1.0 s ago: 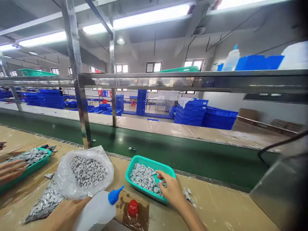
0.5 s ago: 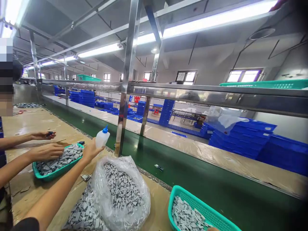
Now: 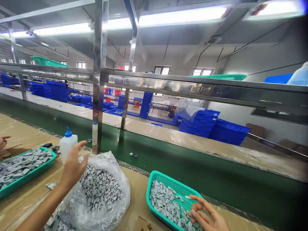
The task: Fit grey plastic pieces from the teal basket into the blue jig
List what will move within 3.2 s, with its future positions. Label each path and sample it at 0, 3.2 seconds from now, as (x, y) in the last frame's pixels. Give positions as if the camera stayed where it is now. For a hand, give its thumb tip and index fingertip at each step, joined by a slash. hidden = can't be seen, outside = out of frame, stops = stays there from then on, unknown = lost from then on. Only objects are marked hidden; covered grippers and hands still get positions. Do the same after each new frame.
left hand: (91, 151)/(90, 141) (138, 218)/(135, 203)
right hand: (189, 204)/(189, 197) outside

